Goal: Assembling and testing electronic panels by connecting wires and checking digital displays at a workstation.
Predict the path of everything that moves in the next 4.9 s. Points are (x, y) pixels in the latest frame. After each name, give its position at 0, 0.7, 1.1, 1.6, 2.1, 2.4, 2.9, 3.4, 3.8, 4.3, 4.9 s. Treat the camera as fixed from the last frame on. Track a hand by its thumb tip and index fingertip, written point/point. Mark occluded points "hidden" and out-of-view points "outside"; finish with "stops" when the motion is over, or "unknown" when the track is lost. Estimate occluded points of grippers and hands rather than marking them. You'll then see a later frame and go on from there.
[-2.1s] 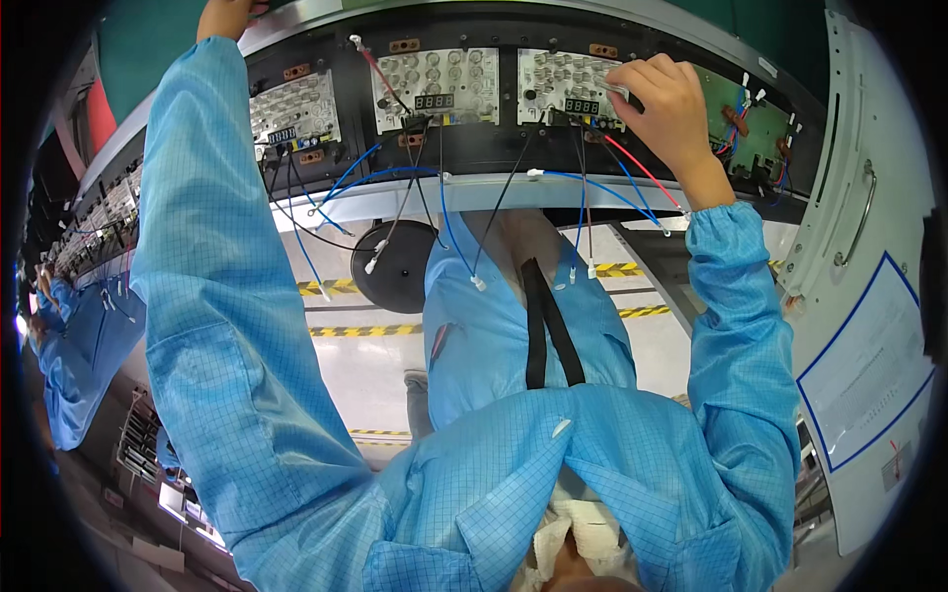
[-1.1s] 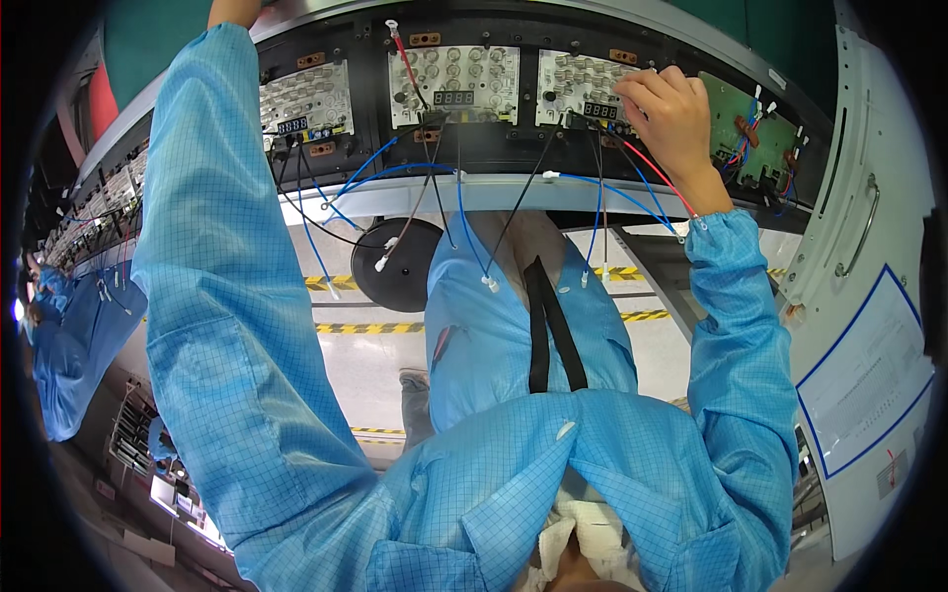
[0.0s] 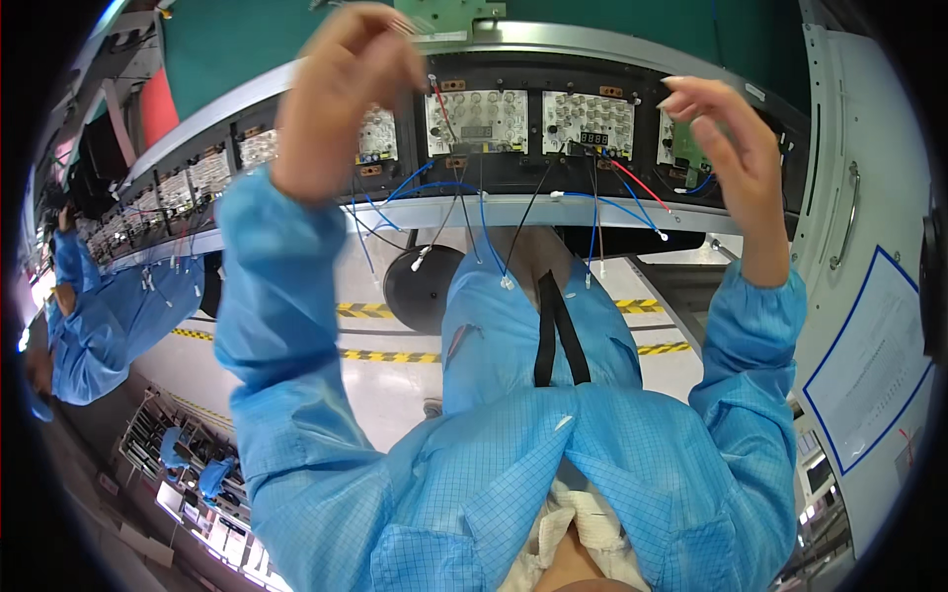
small metal coil spring: hidden (703, 254) (757, 227) (648, 150) (633, 142) (627, 145) (623, 143) stops
small metal coil spring: hidden (683, 256) (592, 265) (565, 161) (541, 157) (537, 150) (535, 148) (533, 145) (535, 139) (544, 141) (548, 134)
left hand: (407, 40)/(411, 34) (673, 256)/(680, 244) (595, 273)/(601, 246) (559, 172)/(566, 151) (533, 166)/(534, 148) (528, 159)/(530, 142) unknown
right hand: (695, 120)/(676, 88) (709, 269)/(706, 238) (755, 232)/(761, 219) (649, 156)/(648, 141) (636, 150)/(636, 135) (634, 152)/(635, 140) (631, 150)/(631, 141) (630, 152)/(632, 141) (631, 152)/(635, 144) (669, 173)/(668, 162) (670, 183)/(670, 173)

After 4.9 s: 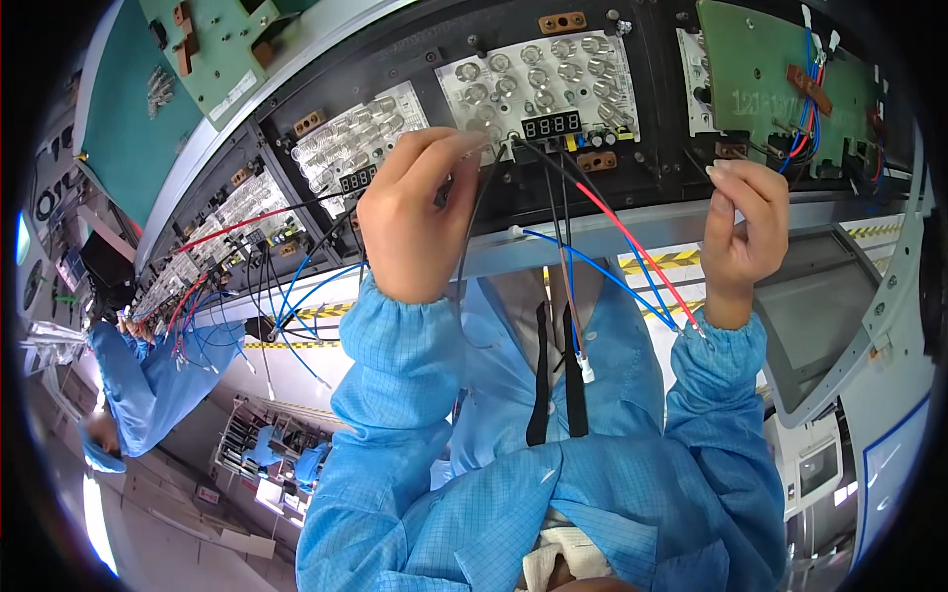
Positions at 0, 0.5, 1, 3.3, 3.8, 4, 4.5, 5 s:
left hand: (468, 159)/(471, 139) (479, 161)/(475, 138) (479, 158)/(477, 135) (484, 155)/(484, 137) (496, 154)/(482, 139) (497, 154)/(482, 137) (493, 155)/(482, 139) (489, 151)/(465, 131)

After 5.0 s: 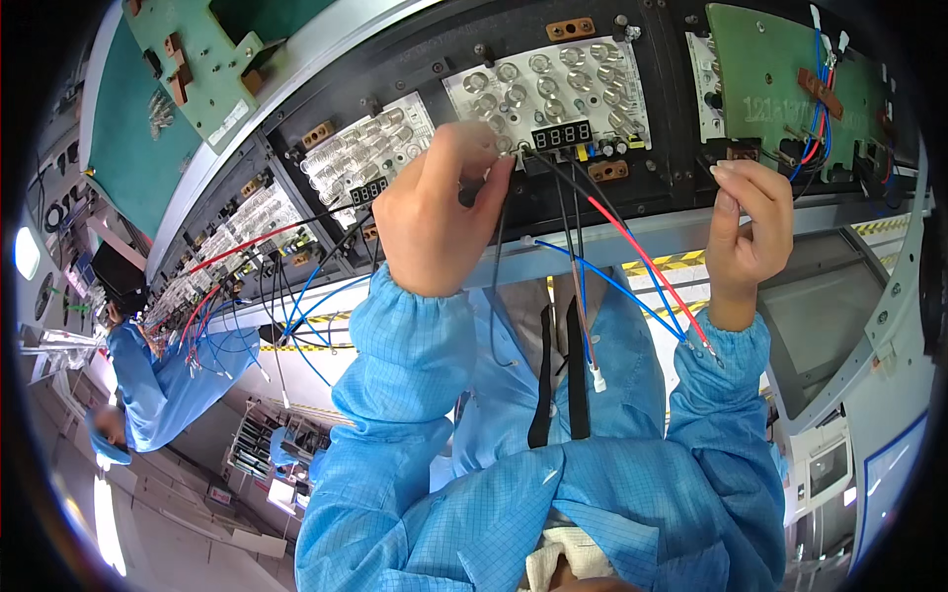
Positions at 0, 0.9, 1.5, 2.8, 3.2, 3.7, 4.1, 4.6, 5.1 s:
small metal coil spring: hidden hidden hidden (163, 74) (166, 70) (253, 204) (396, 241) (453, 144) (457, 146)
small metal coil spring: hidden hidden hidden hidden (166, 84) (188, 511) (410, 464) (421, 438) (426, 416)
left hand: (500, 160)/(476, 141) (522, 429)/(510, 437) (156, 266)/(151, 243) (174, 100)/(176, 92) (166, 90)/(157, 74) (231, 544)/(211, 550) (426, 476)/(409, 465) (436, 440)/(411, 429) (439, 423)/(418, 408)
right hand: (723, 182)/(722, 169) (807, 259)/(805, 237) (76, 232)/(70, 216) (166, 69)/(165, 61) (163, 73)/(167, 62) (198, 196)/(258, 131) (399, 240)/(398, 220) (461, 152)/(461, 133) (470, 148)/(460, 136)

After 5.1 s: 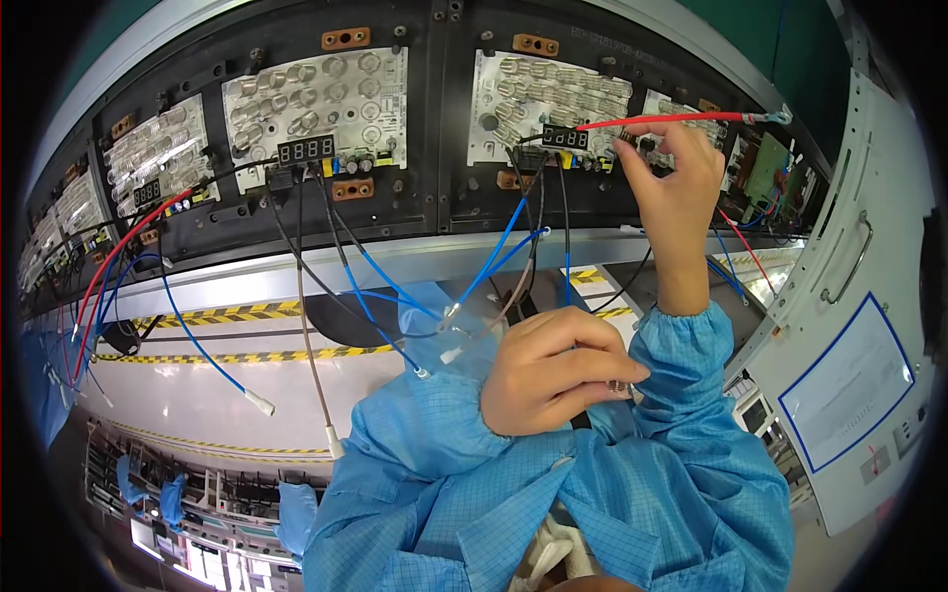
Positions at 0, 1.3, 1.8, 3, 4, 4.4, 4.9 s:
small metal coil spring: (619, 386) (595, 383) (627, 346) (616, 153) (608, 160) (606, 160) hidden
left hand: (618, 393)/(635, 372) (607, 386)/(626, 364) (624, 361)/(608, 277) (595, 338)/(604, 285) (585, 338)/(601, 298) (583, 339)/(599, 299) (583, 354)/(596, 329)
right hand: (628, 146)/(637, 135) (617, 143)/(640, 137) (628, 367)/(611, 328) (624, 164)/(632, 151) (619, 165)/(627, 162) (619, 162)/(624, 159) (635, 188)/(644, 182)

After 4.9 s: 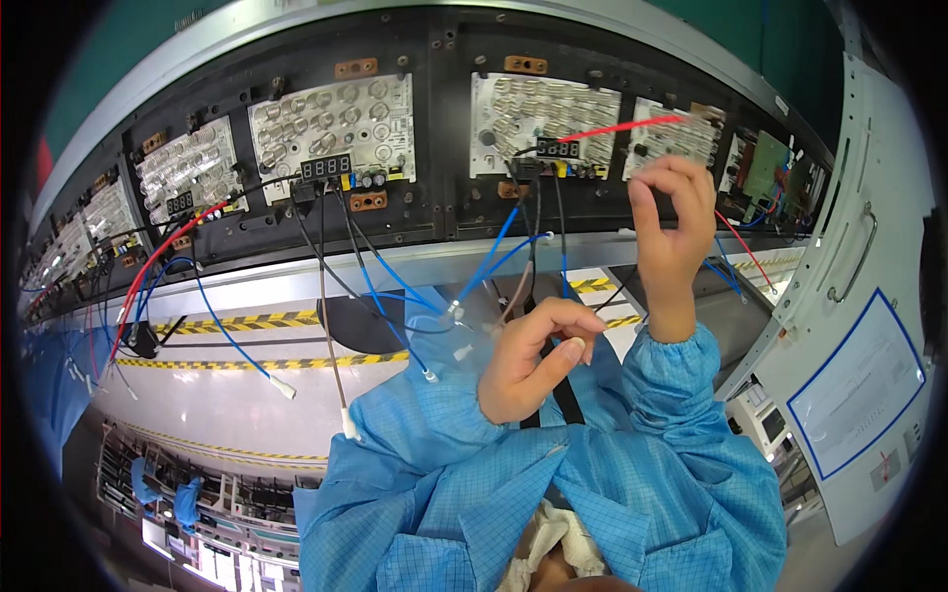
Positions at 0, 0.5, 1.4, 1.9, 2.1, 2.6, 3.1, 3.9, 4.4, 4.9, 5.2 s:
red lead wire with terminal: (619, 127) (619, 127) (538, 82) (487, 216) (494, 256) (556, 357) (653, 531) stops
left hand: (577, 348)/(591, 325) (502, 280)/(456, 197) (538, 264)/(524, 250) (576, 273)/(538, 261) (578, 312)/(552, 291) (495, 232)/(486, 221) (466, 211)/(455, 204) (541, 232)/(520, 164) (556, 274)/(529, 198) (536, 490)/(497, 373) (402, 25)/(389, 24)
right hand: (626, 191)/(634, 185) (670, 391)/(670, 397) (523, 106)/(523, 80) (495, 183)/(497, 176) (503, 198)/(499, 195) (630, 221)/(608, 201) (627, 221)/(657, 160) (649, 190)/(654, 153) (583, 156)/(537, 132) stops

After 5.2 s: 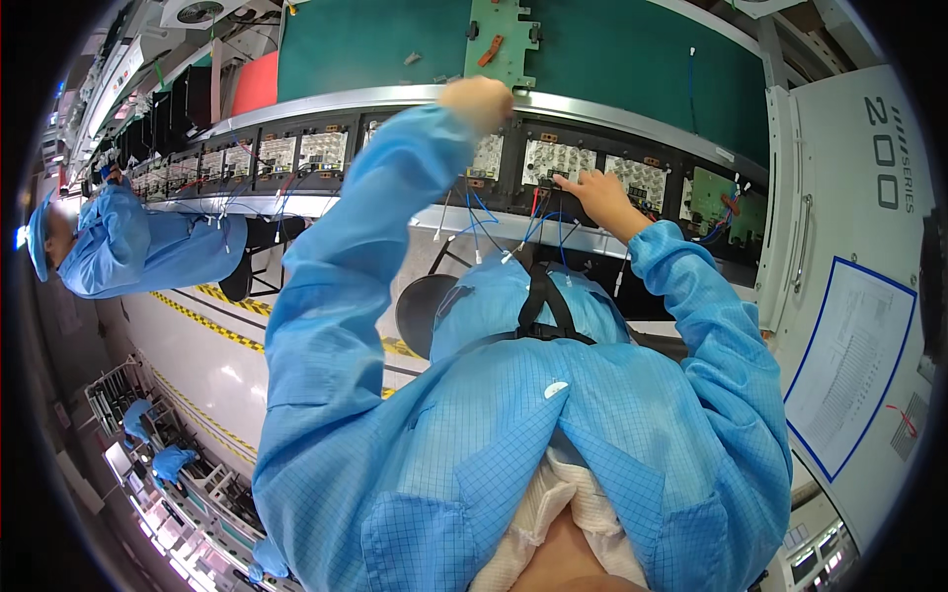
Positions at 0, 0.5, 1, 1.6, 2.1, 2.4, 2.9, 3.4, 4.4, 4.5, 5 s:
left hand: (499, 111)/(496, 111) (542, 167)/(540, 162) (546, 174)/(541, 167) stops

